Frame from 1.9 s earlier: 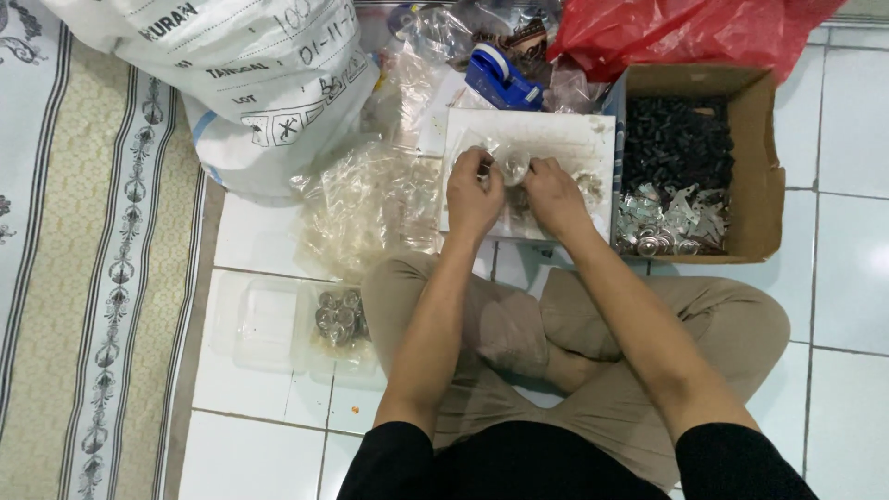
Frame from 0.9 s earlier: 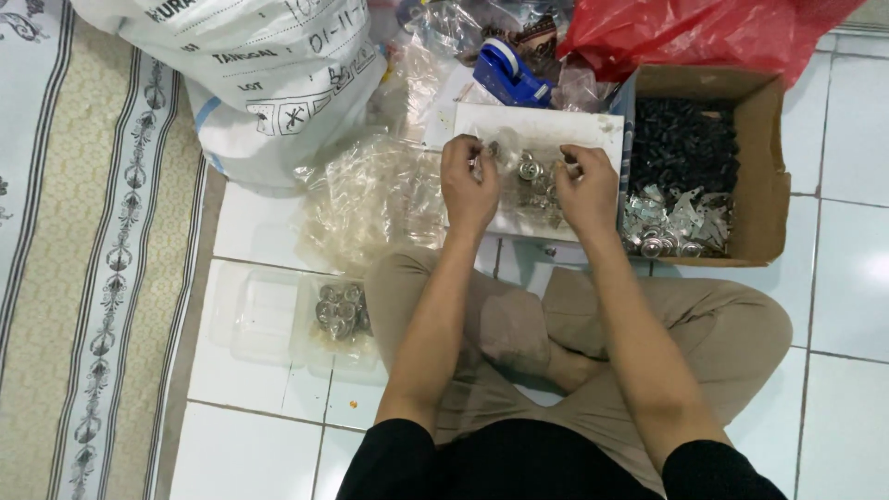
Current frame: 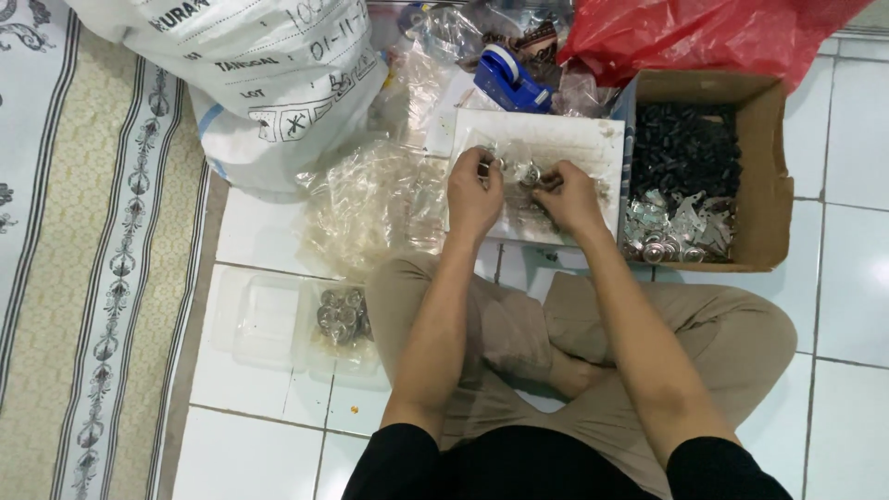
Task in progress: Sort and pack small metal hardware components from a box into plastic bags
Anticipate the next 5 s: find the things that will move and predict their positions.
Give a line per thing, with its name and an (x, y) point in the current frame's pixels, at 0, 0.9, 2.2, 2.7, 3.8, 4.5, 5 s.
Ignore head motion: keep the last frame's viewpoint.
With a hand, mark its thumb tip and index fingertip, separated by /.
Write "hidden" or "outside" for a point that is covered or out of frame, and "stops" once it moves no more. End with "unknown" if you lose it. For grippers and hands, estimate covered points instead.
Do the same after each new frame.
small clear plastic bag of metal parts: (503, 158) (490, 162) (486, 158) (476, 158) (516, 163) (526, 189) (533, 169)
left hand: (496, 164)/(492, 161) (505, 170)/(505, 167) (495, 164)/(492, 160) (513, 171)/(512, 165) (518, 196)/(522, 181) (511, 160)/(499, 150) (518, 228)/(524, 204)
right hand: (533, 194)/(543, 177) (538, 163)/(560, 155) (553, 166)/(552, 161) (538, 161)/(541, 139) (552, 178)/(546, 161) (546, 228)/(550, 217) (546, 229)/(546, 212)

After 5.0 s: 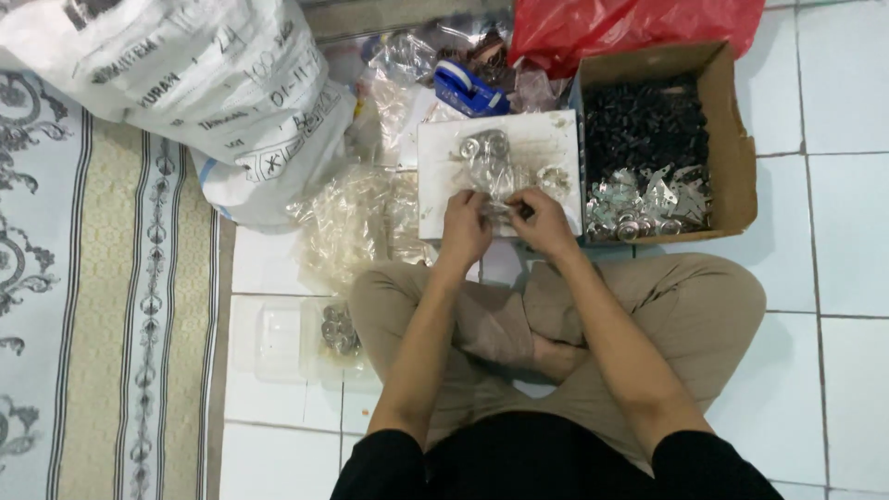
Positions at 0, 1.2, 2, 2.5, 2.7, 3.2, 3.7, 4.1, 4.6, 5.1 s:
left hand: (485, 221)/(488, 197) (494, 256)/(482, 211) (474, 198)/(451, 193) (462, 142)/(456, 132) (488, 247)/(496, 219) (477, 222)/(479, 223) (483, 224)/(484, 220) (477, 186)/(475, 188) (495, 194)/(492, 183) (519, 219)/(506, 187)
right hand: (510, 218)/(507, 202) (529, 257)/(516, 219) (519, 249)/(508, 230) (515, 237)/(506, 219) (517, 237)/(512, 227) (512, 217)/(512, 201) (508, 216)/(513, 202) (510, 186)/(510, 179) (506, 185)/(512, 180) (519, 95)/(519, 83)

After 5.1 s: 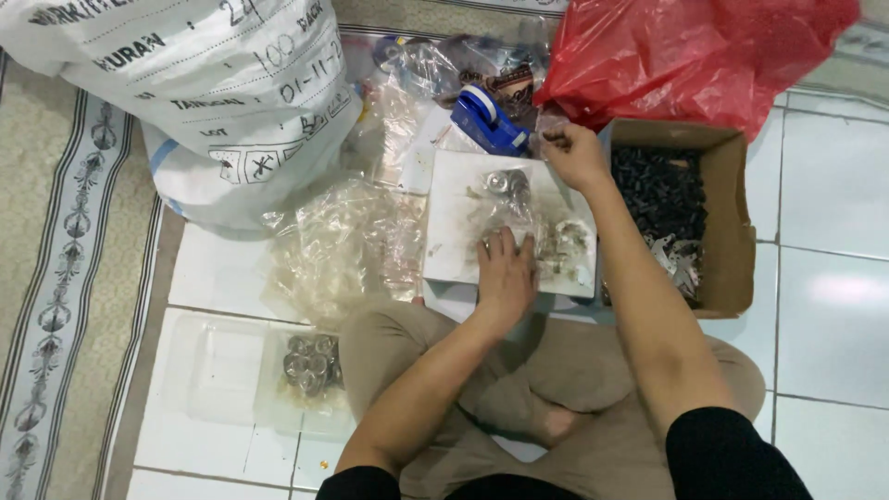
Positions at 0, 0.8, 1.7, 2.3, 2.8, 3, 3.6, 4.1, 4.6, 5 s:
left hand: (537, 275)/(527, 240) (530, 266)/(526, 235) (530, 267)/(528, 238) (526, 275)/(521, 248) (520, 279)/(518, 247) (517, 282)/(517, 252) (514, 276)/(518, 243) (509, 238)/(507, 227) (507, 255)/(510, 246) (507, 243)/(509, 239)
right hand: (546, 144)/(546, 131) (515, 126)/(516, 107) (538, 140)/(545, 102) (519, 228)/(540, 199) (515, 222)/(524, 199) (518, 216)/(527, 197) (508, 224)/(565, 211) (543, 221)/(575, 205) (551, 244)/(559, 199) (553, 250)/(562, 207)

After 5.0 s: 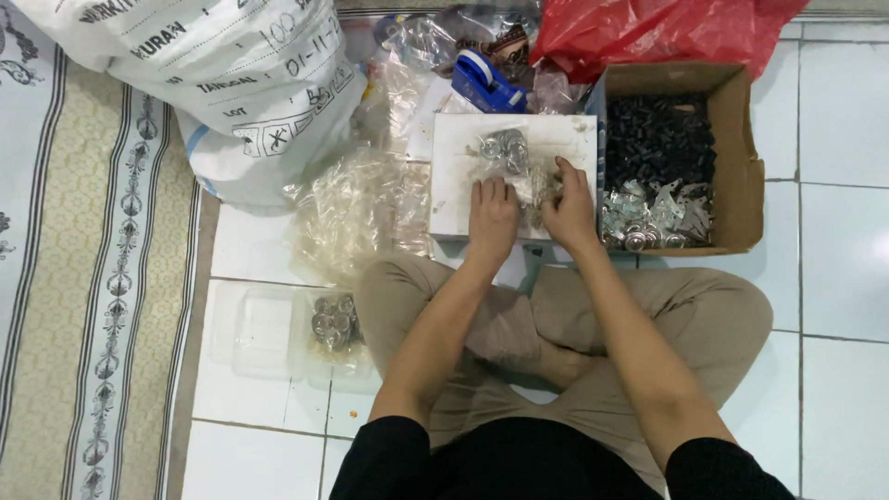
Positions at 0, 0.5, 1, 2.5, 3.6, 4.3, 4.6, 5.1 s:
small clear plastic bag of metal parts: (503, 157) (509, 176) (529, 177) (524, 184) (327, 337) (342, 336) stops
left hand: (506, 197)/(507, 193) (488, 173)/(497, 171) (504, 179)/(502, 179) (513, 184)/(503, 180) (326, 343)/(316, 355) (396, 287)/(392, 276) (543, 267)/(548, 254) (533, 269)/(534, 257)
right hand: (552, 201)/(557, 157) (527, 184)/(530, 166) (541, 175)/(559, 170) (549, 174)/(560, 167) (330, 314)/(316, 306) (395, 254)/(385, 244) (593, 221)/(592, 210) (655, 206)/(662, 192)

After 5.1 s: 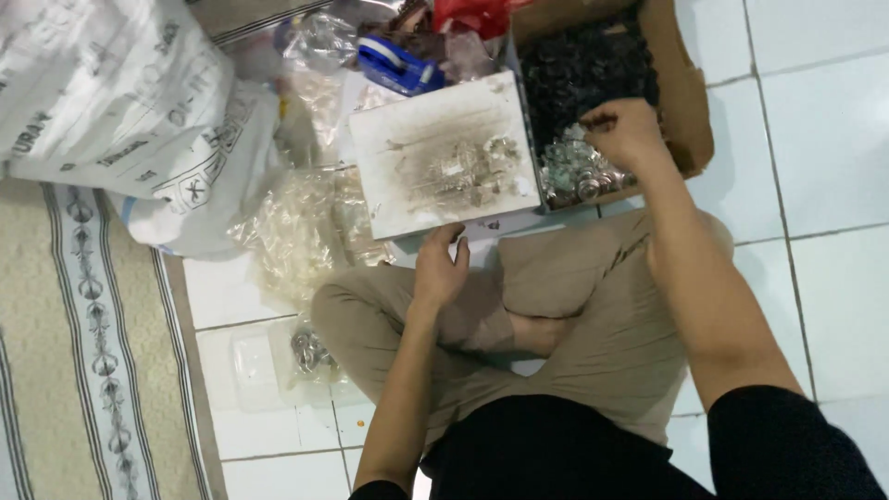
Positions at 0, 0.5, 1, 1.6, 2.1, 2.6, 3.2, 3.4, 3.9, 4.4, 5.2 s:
bunch of round metal washers: hidden hidden hidden hidden hidden (566, 125) (440, 151) (440, 156) (446, 152) stops
left hand: (464, 240)/(464, 226) (481, 249)/(482, 240) (483, 254)/(481, 244) (581, 177)/(584, 172) (586, 185)/(593, 171) (571, 134)/(574, 122) (442, 168)/(418, 122) (435, 179)/(416, 145) (553, 171)/(563, 149) (607, 169)/(612, 171) (619, 178)/(625, 176)
right hand: (583, 138)/(586, 120) (639, 142)/(640, 131) (593, 193)/(593, 169) (615, 174)/(599, 159) (610, 183)/(593, 170) (582, 130)/(578, 121) (457, 156)/(451, 135) (456, 155)/(453, 128) (624, 145)/(625, 132) (638, 180)/(638, 170) (660, 167)/(661, 163)

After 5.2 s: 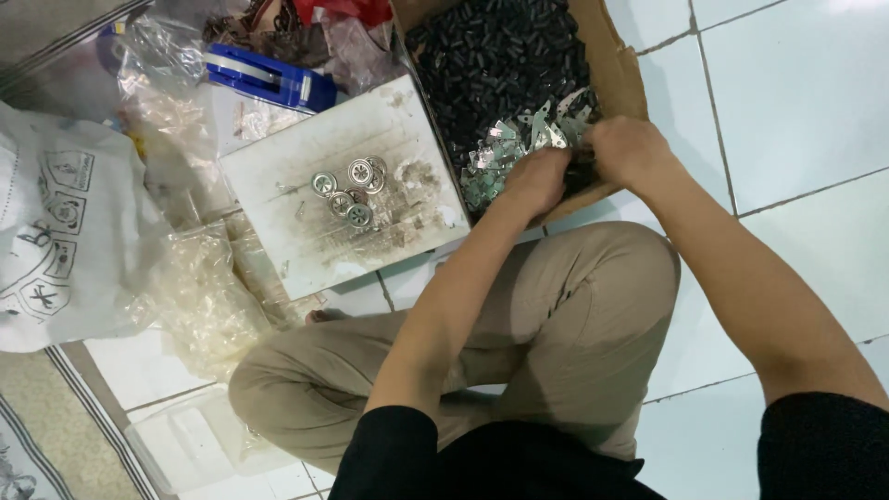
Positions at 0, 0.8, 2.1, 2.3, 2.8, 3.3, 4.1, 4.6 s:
bunch of round metal washers: hidden hidden hidden hidden (436, 158) (351, 184) (358, 195) (358, 195)
left hand: (555, 181)/(562, 174) (572, 181)/(573, 166) (517, 181)/(522, 191) (523, 181)/(528, 186) (420, 177)/(425, 155) (329, 216)/(310, 183) (513, 171)/(518, 178) (515, 173)/(520, 163)
right hand: (599, 159)/(599, 152) (603, 162)/(604, 160) (550, 189)/(536, 169) (553, 190)/(540, 172) (447, 176)/(443, 158) (393, 175)/(374, 158) (550, 167)/(534, 151) (545, 167)/(532, 152)

